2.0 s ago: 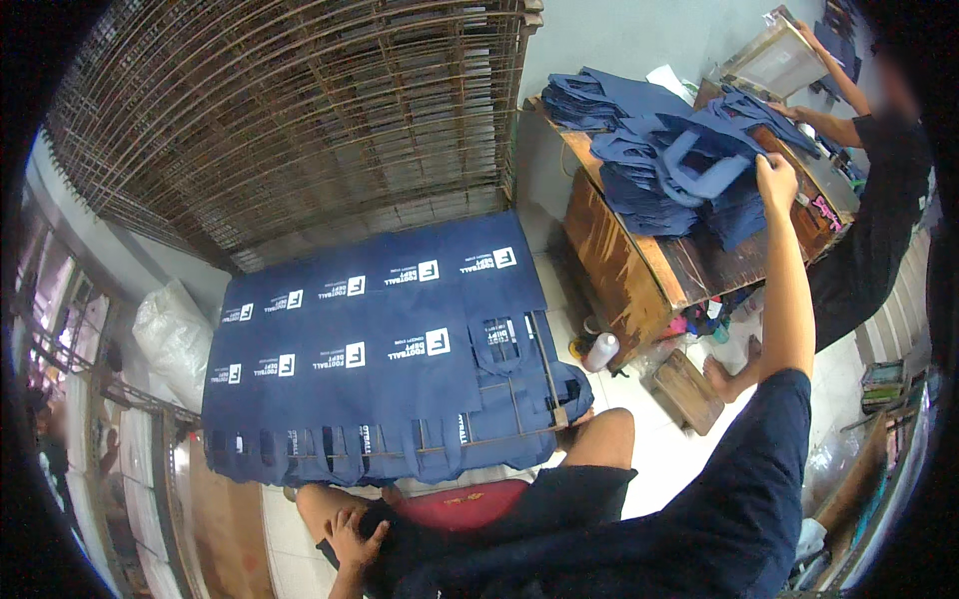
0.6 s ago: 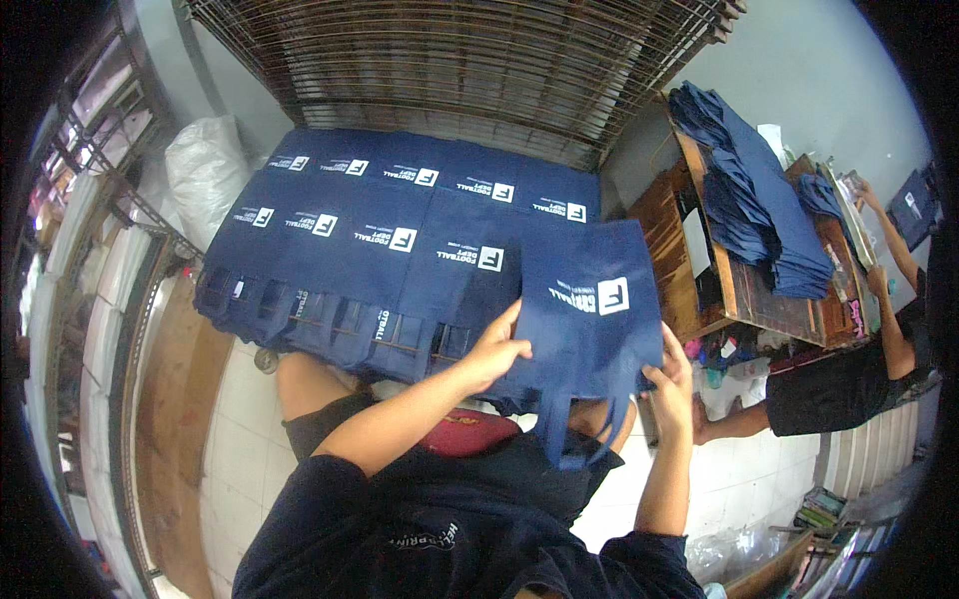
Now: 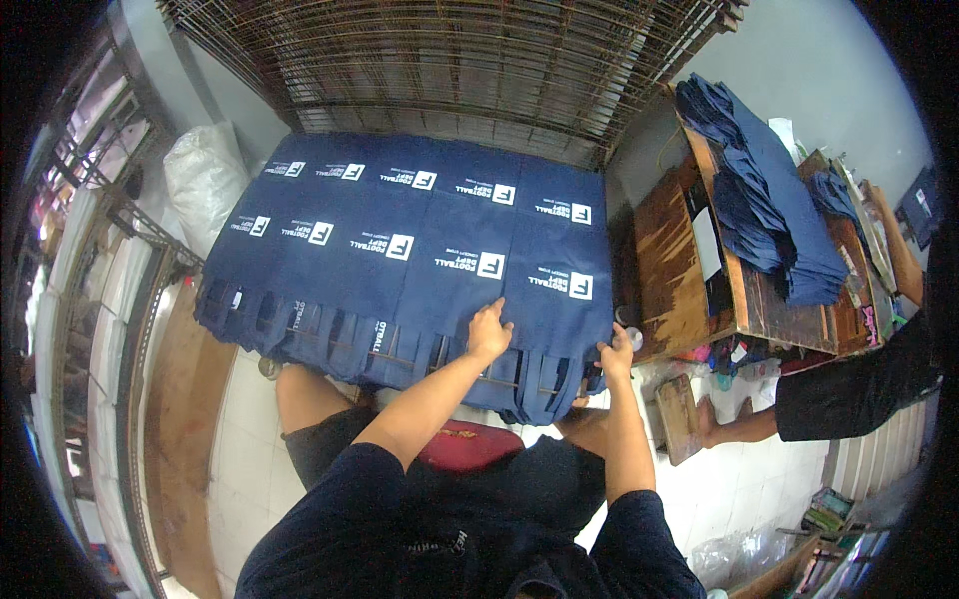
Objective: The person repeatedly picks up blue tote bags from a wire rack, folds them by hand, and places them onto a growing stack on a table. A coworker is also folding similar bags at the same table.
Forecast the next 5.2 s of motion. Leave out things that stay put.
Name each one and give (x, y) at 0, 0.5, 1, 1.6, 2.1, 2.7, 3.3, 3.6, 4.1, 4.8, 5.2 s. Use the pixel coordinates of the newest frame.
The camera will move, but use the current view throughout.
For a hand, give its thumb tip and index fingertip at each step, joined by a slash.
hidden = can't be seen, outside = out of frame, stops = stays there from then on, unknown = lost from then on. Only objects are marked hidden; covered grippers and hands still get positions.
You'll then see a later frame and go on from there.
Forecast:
navy tote bag with white logo: hidden hidden hidden hidden (793, 199) (724, 296) (442, 365) (331, 322) (239, 281) (253, 289) (257, 288)
left hand: (509, 325)/(500, 298) (505, 326)/(501, 306) (504, 326)/(497, 306) (472, 469)/(472, 446) (480, 453)/(477, 431) (710, 324)/(706, 337) (309, 382)/(335, 329) (215, 333)/(230, 299) (187, 309)/(197, 304) (230, 322)/(216, 323) (232, 321)/(217, 322)
right hand: (599, 345)/(613, 323) (599, 345)/(612, 327) (601, 344)/(613, 330) (844, 266)/(852, 268) (818, 271)/(827, 259) (709, 386)/(713, 370) (545, 375)/(528, 351) (421, 348)/(422, 302) (273, 294)/(278, 259) (292, 304)/(295, 294) (357, 311)/(361, 304)

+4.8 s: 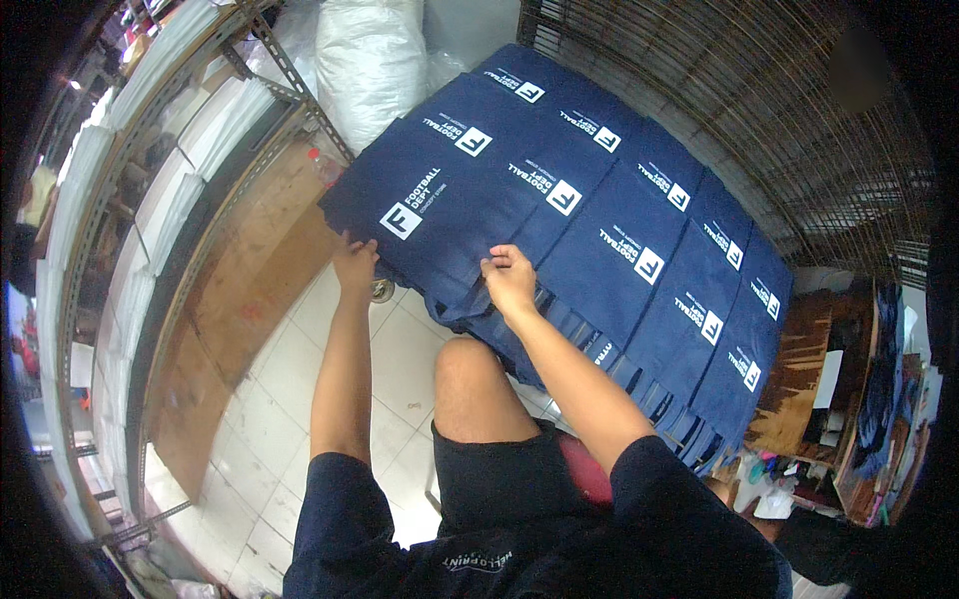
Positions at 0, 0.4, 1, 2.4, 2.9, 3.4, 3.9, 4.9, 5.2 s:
navy tote bag with white logo: hidden hidden hidden (898, 425) hidden (805, 526) (664, 343) (522, 278) (522, 276)
left hand: (375, 241)/(348, 230) (377, 240)/(348, 228) (364, 234)/(348, 219) (628, 475)/(638, 455) (842, 406)/(816, 430) (826, 432)/(821, 440) (546, 261)/(558, 242) (434, 267)/(411, 254) (433, 266)/(411, 254)
right hand: (488, 262)/(494, 250) (586, 319)/(590, 311) (688, 380)/(690, 373) (900, 387)/(903, 384) unknown

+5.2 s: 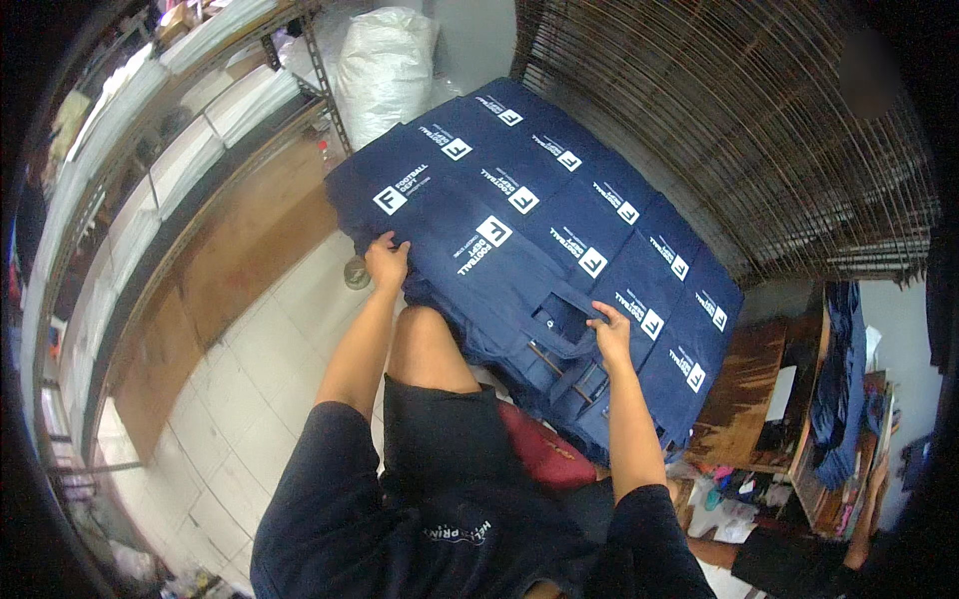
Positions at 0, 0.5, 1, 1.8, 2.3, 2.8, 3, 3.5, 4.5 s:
navy tote bag with white logo: hidden hidden hidden (860, 396) (874, 420) (747, 461) (725, 390) (585, 322) (550, 326)
left hand: (407, 245)/(390, 234) (402, 244)/(373, 226) (503, 380)/(501, 352) (503, 374)/(504, 360) (654, 413)/(650, 432) (713, 353)/(722, 358) (711, 310)/(718, 307) (499, 294)/(494, 297) (464, 311)/(439, 287)
right hand: (592, 324)/(593, 305) (605, 326)/(614, 315) (826, 437)/(832, 437) (836, 414)/(841, 408) unknown

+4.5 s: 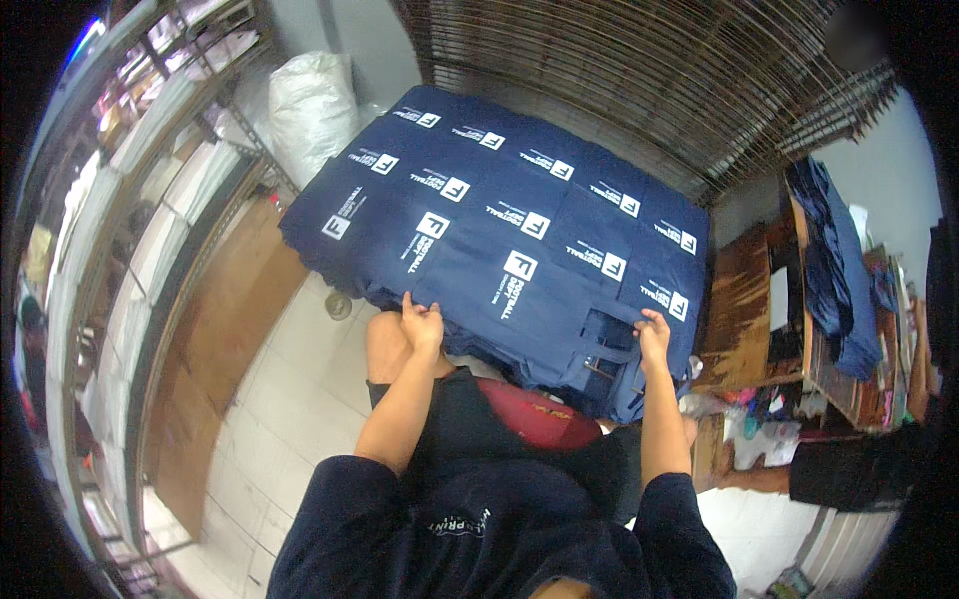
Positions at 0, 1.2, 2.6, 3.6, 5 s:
navy tote bag with white logo: hidden hidden (891, 269) (658, 360) (598, 340)
left hand: (433, 307)/(405, 292) (443, 303)/(405, 275) (538, 373)/(533, 349) (615, 290)/(612, 251) (519, 330)/(515, 323)
right hand: (638, 325)/(641, 311) (807, 339)/(814, 335) unknown

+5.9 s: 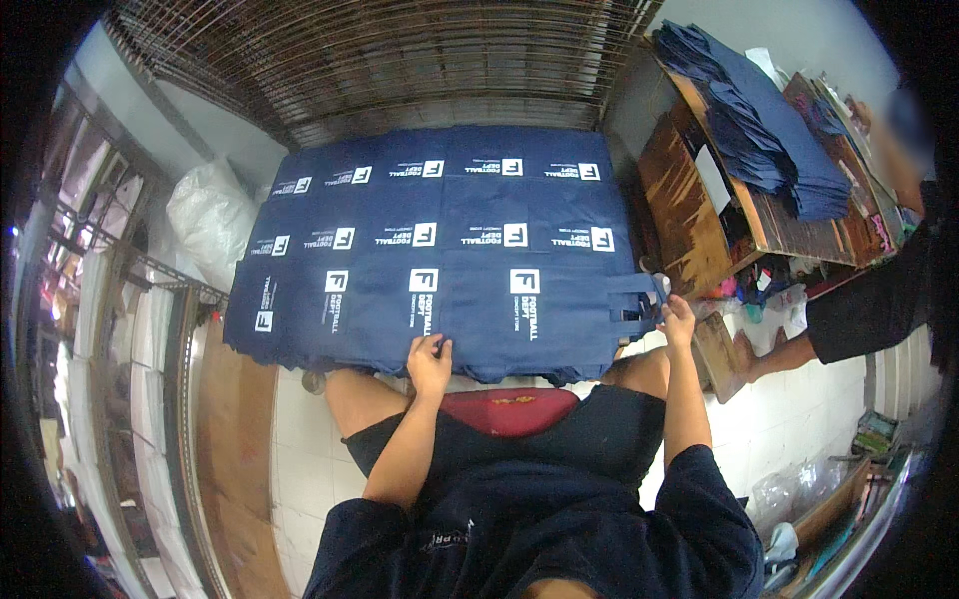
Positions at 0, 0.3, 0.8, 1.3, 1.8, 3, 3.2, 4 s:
rusty wire drying shelf: (420, 45) (420, 45) outside (436, 39) (459, 219) (431, 244) stops
navy tote bag with white logo: hidden hidden hidden hidden (800, 135) (340, 197) (290, 160) (286, 197)
left hand: (446, 343)/(437, 336) (451, 171)/(434, 131) outside (466, 3)/(444, 2) (497, 343)/(475, 325) (324, 147)/(328, 143) (267, 106)/(266, 102) (290, 222)/(290, 230)
right hand: (663, 306)/(670, 296) (677, 326)/(690, 318) (725, 359)/(732, 354) (804, 292)/(811, 283) (829, 195)/(827, 197) (506, 343)/(530, 249) (605, 334)/(623, 287) (679, 393)/(684, 388)

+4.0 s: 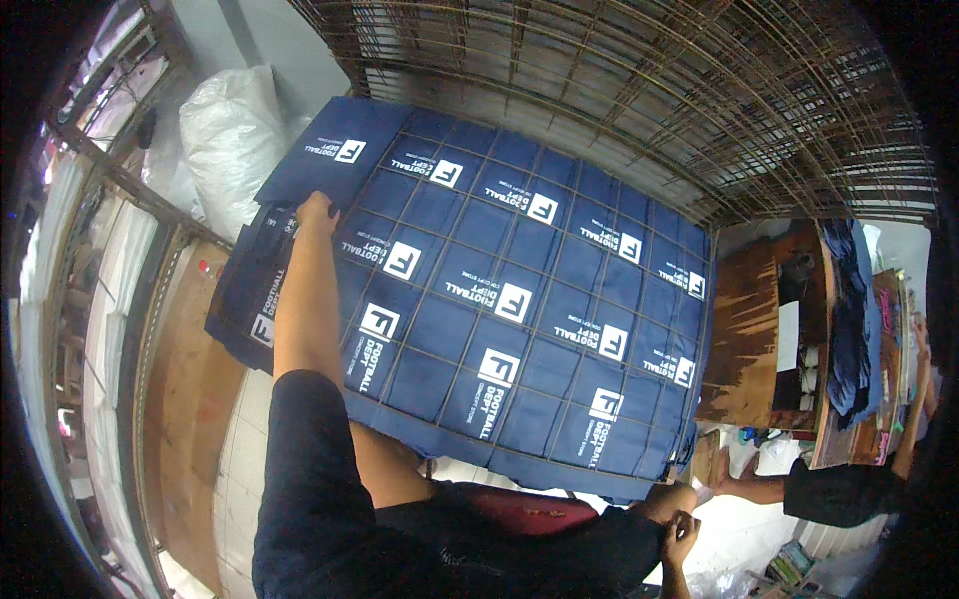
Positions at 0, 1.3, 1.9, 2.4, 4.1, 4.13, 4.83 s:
navy tote bag with white logo: hidden hidden (871, 345) (861, 363) (432, 183) (433, 183) (430, 173)
left hand: (324, 187)/(320, 194) (332, 192)/(329, 192) (513, 485)/(506, 471) (571, 512)/(569, 494) (570, 549)/(567, 536) stops
right hand: (675, 521)/(679, 516) (669, 520)/(677, 515) (776, 480)/(777, 480) (836, 415)/(837, 414) (464, 228)/(485, 195) (465, 227)/(485, 194) (460, 217)/(484, 185)

